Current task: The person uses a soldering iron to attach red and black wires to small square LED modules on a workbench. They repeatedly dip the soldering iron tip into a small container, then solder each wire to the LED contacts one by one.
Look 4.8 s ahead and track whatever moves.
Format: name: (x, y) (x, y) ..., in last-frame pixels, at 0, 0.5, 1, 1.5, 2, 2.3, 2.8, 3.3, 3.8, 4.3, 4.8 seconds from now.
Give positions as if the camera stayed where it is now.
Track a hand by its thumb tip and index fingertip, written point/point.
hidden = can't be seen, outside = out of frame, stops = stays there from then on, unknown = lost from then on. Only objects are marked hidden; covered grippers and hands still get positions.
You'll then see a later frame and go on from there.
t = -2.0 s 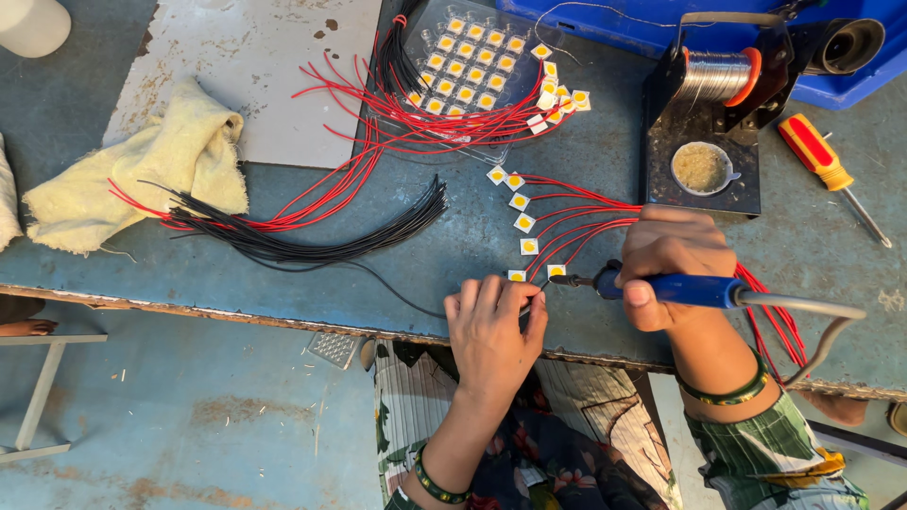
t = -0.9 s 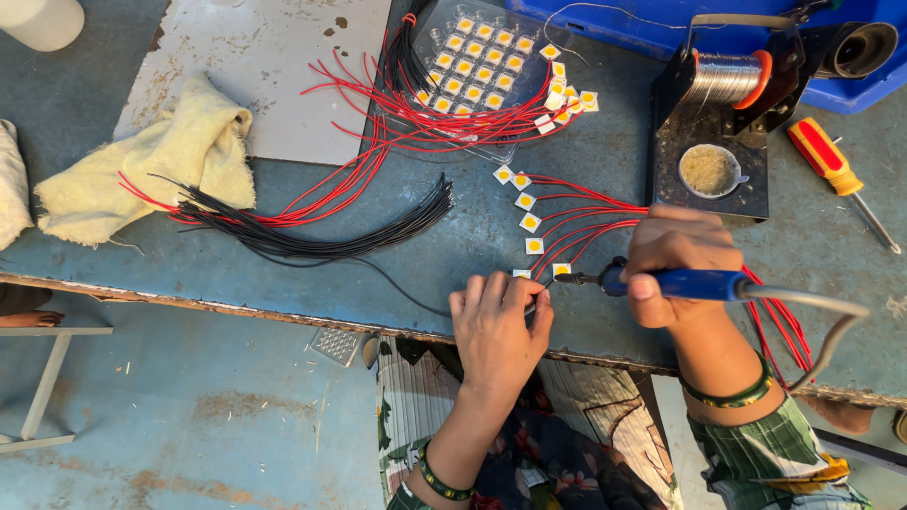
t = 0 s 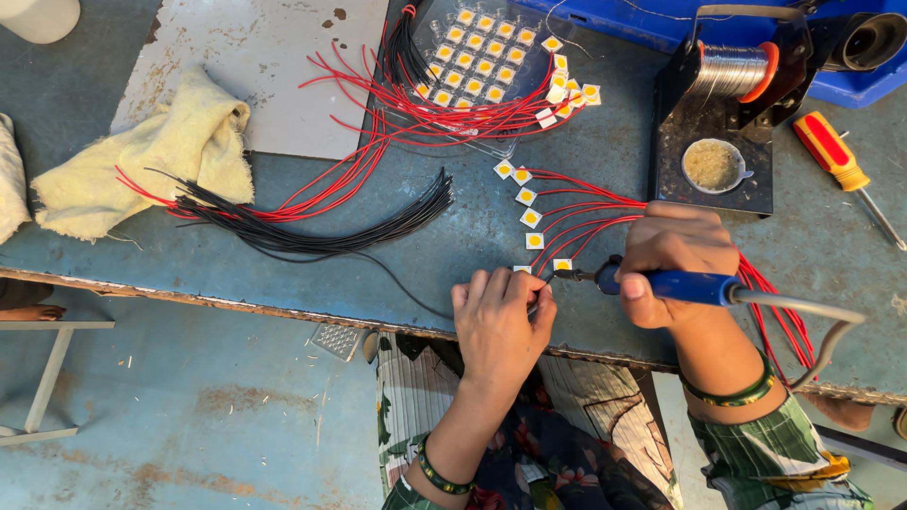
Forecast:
blue soldering iron: (663, 285) (667, 291) (666, 287) (663, 273) (681, 259) (683, 245) (680, 244) (682, 244) (682, 264) (739, 237) (757, 201)
left hand: (547, 290)/(534, 293) (550, 292)/(541, 291) (550, 292)/(541, 290) (549, 292)/(539, 289) (550, 290)/(541, 289) (551, 289)/(541, 288) (551, 289)/(542, 286) (552, 289)/(542, 286) (551, 291)/(541, 288) (552, 291)/(544, 286) (518, 305)/(512, 290)
right hand: (620, 269)/(639, 266) (629, 276)/(645, 271) (625, 272)/(641, 266) (623, 254)/(642, 260) (664, 242)/(668, 249) (676, 222)/(675, 243) (673, 220)/(673, 238) (674, 218)/(672, 237) (674, 247)/(679, 248) (783, 241)/(769, 215) (789, 196)/(787, 194)

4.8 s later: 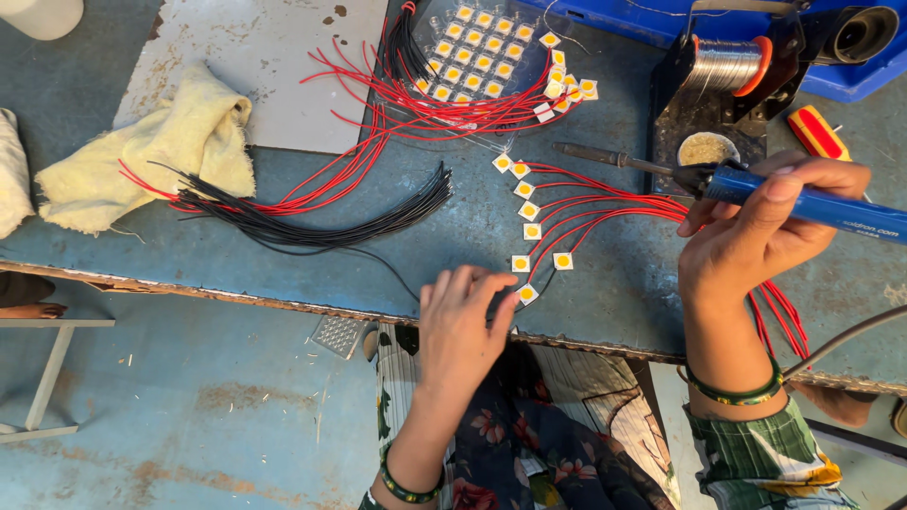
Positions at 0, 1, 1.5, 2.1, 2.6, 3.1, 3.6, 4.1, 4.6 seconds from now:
blue soldering iron: (751, 190) (740, 186) (706, 239) (677, 259) (669, 264) (663, 267) (658, 267) (661, 264) (661, 258)
single black wire: (418, 299) (401, 325) stops
single black wire: hidden hidden (378, 300) (370, 309) stops
left hand: (516, 296)/(511, 281) (443, 174)/(430, 175) (501, 300)/(493, 292) (510, 313)/(503, 302) (513, 314)/(506, 303) stops
right hand: (782, 184)/(781, 184) (775, 174)/(764, 180) (755, 233)/(736, 213) (698, 263)/(683, 240) (685, 270)/(671, 248) (680, 275)/(665, 251) (670, 273)/(662, 249) (672, 268)/(662, 248) (675, 258)/(665, 239)

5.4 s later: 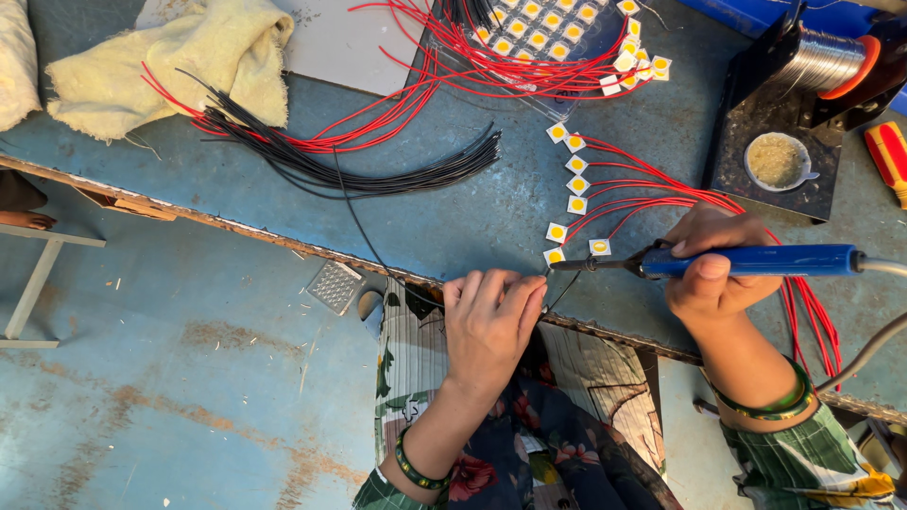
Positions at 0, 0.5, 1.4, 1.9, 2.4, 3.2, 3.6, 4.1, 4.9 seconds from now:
blue soldering iron: (701, 262) (687, 276) (766, 242) (786, 230) (766, 234) (764, 228) (695, 227) (682, 245) (675, 247)
square LED module with red wire: (599, 246) (599, 246) (599, 246) (600, 252) (607, 274) stops
square LED module with red wire: (554, 256) (554, 256) (552, 259) (570, 272) (574, 294) stops
single black wire: (391, 275) (383, 283) (385, 285) (391, 279) (500, 337) stops
single black wire: hidden hidden hidden hidden hidden (411, 221) (425, 235) stops
left hand: (543, 291)/(538, 278) (544, 293)/(537, 284) (542, 291)/(533, 288) (562, 306)/(557, 297) (504, 242)/(495, 228) (513, 245)/(509, 236) (528, 253)/(523, 243) (531, 257)/(523, 250) (533, 257)/(525, 250)
right hand: (712, 262)/(701, 242) (688, 281)/(685, 255) (833, 255)/(811, 229) (867, 240)/(821, 214) (829, 241)/(794, 217) (810, 228)/(776, 211) (697, 219)/(696, 203) (672, 244)/(677, 227) (664, 245)/(668, 225)

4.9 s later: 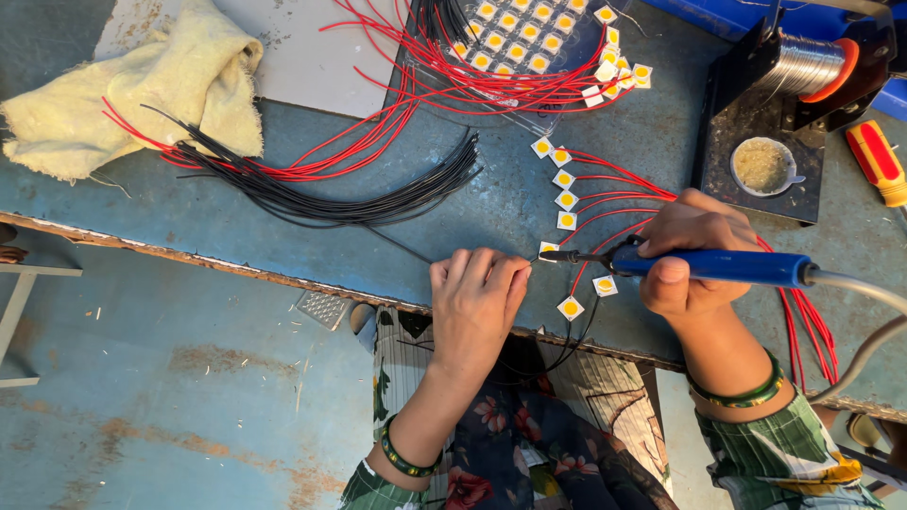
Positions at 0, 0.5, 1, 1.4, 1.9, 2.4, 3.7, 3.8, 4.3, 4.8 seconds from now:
blue soldering iron: (673, 264) (670, 267) (659, 276) (648, 291) (743, 233) (771, 209) (819, 131) (810, 138) (732, 216) (668, 247)
square LED module with red wire: (548, 251) (548, 251) (548, 251) (548, 251) (548, 252) (575, 277) stops
single black wire: (419, 256) (416, 258) (420, 255) (418, 259) (422, 261) (437, 299) (419, 311) stops
left hand: (529, 272)/(520, 266) (527, 273)/(522, 266) (529, 274)/(524, 264) (529, 275)/(523, 268) (530, 276)/(523, 269) (562, 294)/(556, 284) (463, 146)/(450, 143) (463, 150)/(452, 148) (506, 269)/(498, 260) (511, 269)/(506, 261)
right hand: (663, 265)/(664, 240) (651, 268)/(656, 240) (623, 271)/(638, 252) (611, 288)/(629, 266) (781, 260)/(792, 211) (787, 236)/(813, 180) (883, 145)/(814, 131) (870, 146)/(808, 133) (737, 226)/(730, 187) (635, 241)/(645, 225)

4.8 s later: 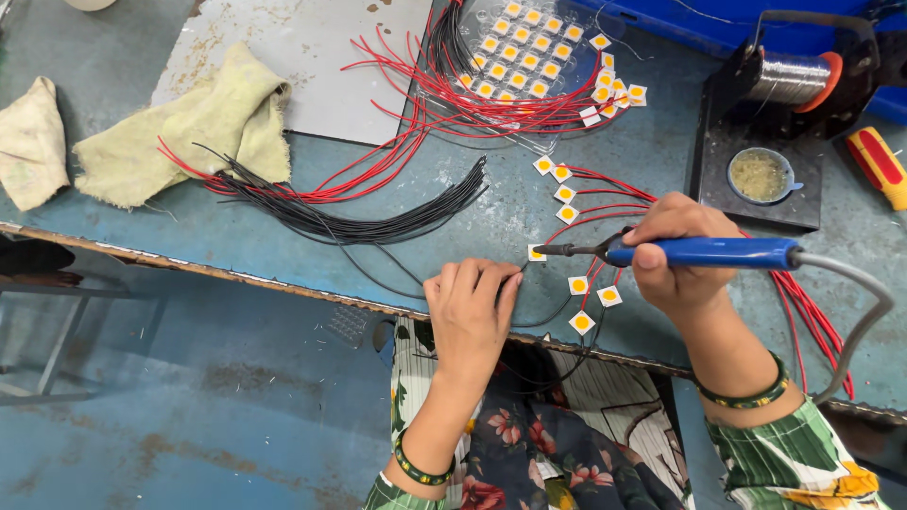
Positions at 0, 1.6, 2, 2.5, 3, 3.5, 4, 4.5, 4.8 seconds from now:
blue soldering iron: (666, 252) (649, 259) (640, 270) (681, 257) (728, 215) (780, 187) (798, 175) (779, 176) (753, 199)
square LED module with red wire: (537, 252) (537, 252) (537, 252) (537, 252) (545, 265) (555, 291) stops
single black wire: (405, 269) (408, 270) (408, 275) (409, 275) (417, 283) (400, 319) stops
left hand: (519, 278)/(513, 270) (519, 278)/(515, 270) (519, 281)/(515, 274) (519, 280)/(515, 273) (535, 291)/(529, 285) (557, 255)/(550, 229) (575, 226)/(580, 200) (477, 196)/(464, 175) (457, 184)/(450, 178)
right hand: (633, 246)/(644, 232) (612, 255)/(627, 240) (595, 264)/(615, 253) (664, 258)/(667, 234) (753, 226)/(743, 184) (791, 205)/(796, 160) (801, 189)/(806, 152) (781, 190)/(783, 157) (769, 203)/(753, 173)

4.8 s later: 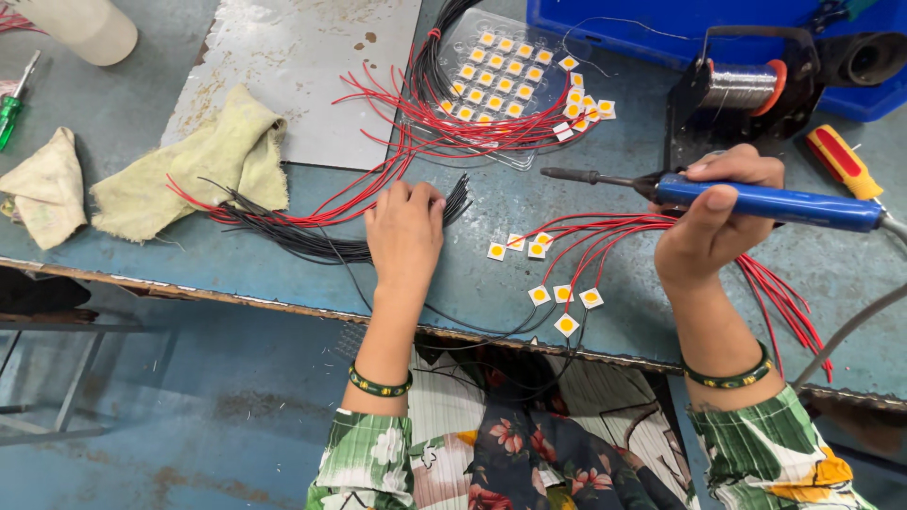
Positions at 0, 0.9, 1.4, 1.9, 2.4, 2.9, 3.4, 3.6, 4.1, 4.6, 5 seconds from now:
blue soldering iron: (711, 195) (746, 177) (747, 175) (742, 174) (741, 175) (737, 176) (730, 181) (718, 196) (667, 228) (643, 242) (642, 242)
single black wire: hidden hidden hidden hidden hidden hidden hidden (377, 278) (410, 296) stops
left hand: (444, 201)/(437, 195) (520, 196)/(512, 182) (532, 259)/(525, 224) (532, 247)/(531, 223) (533, 245)/(547, 230) (464, 220)/(458, 202) (449, 212)/(442, 207) (483, 247)/(483, 232) (521, 276)/(514, 271) stops
right hand: (722, 197)/(712, 172) (775, 179)/(746, 162) (767, 175)/(744, 159) (764, 174)/(741, 158) (761, 175)/(738, 159) (756, 173)/(736, 162) (753, 179)/(729, 170) (746, 183)/(716, 181) (666, 225)/(650, 216) (627, 237)/(623, 229) (624, 239)/(622, 230)

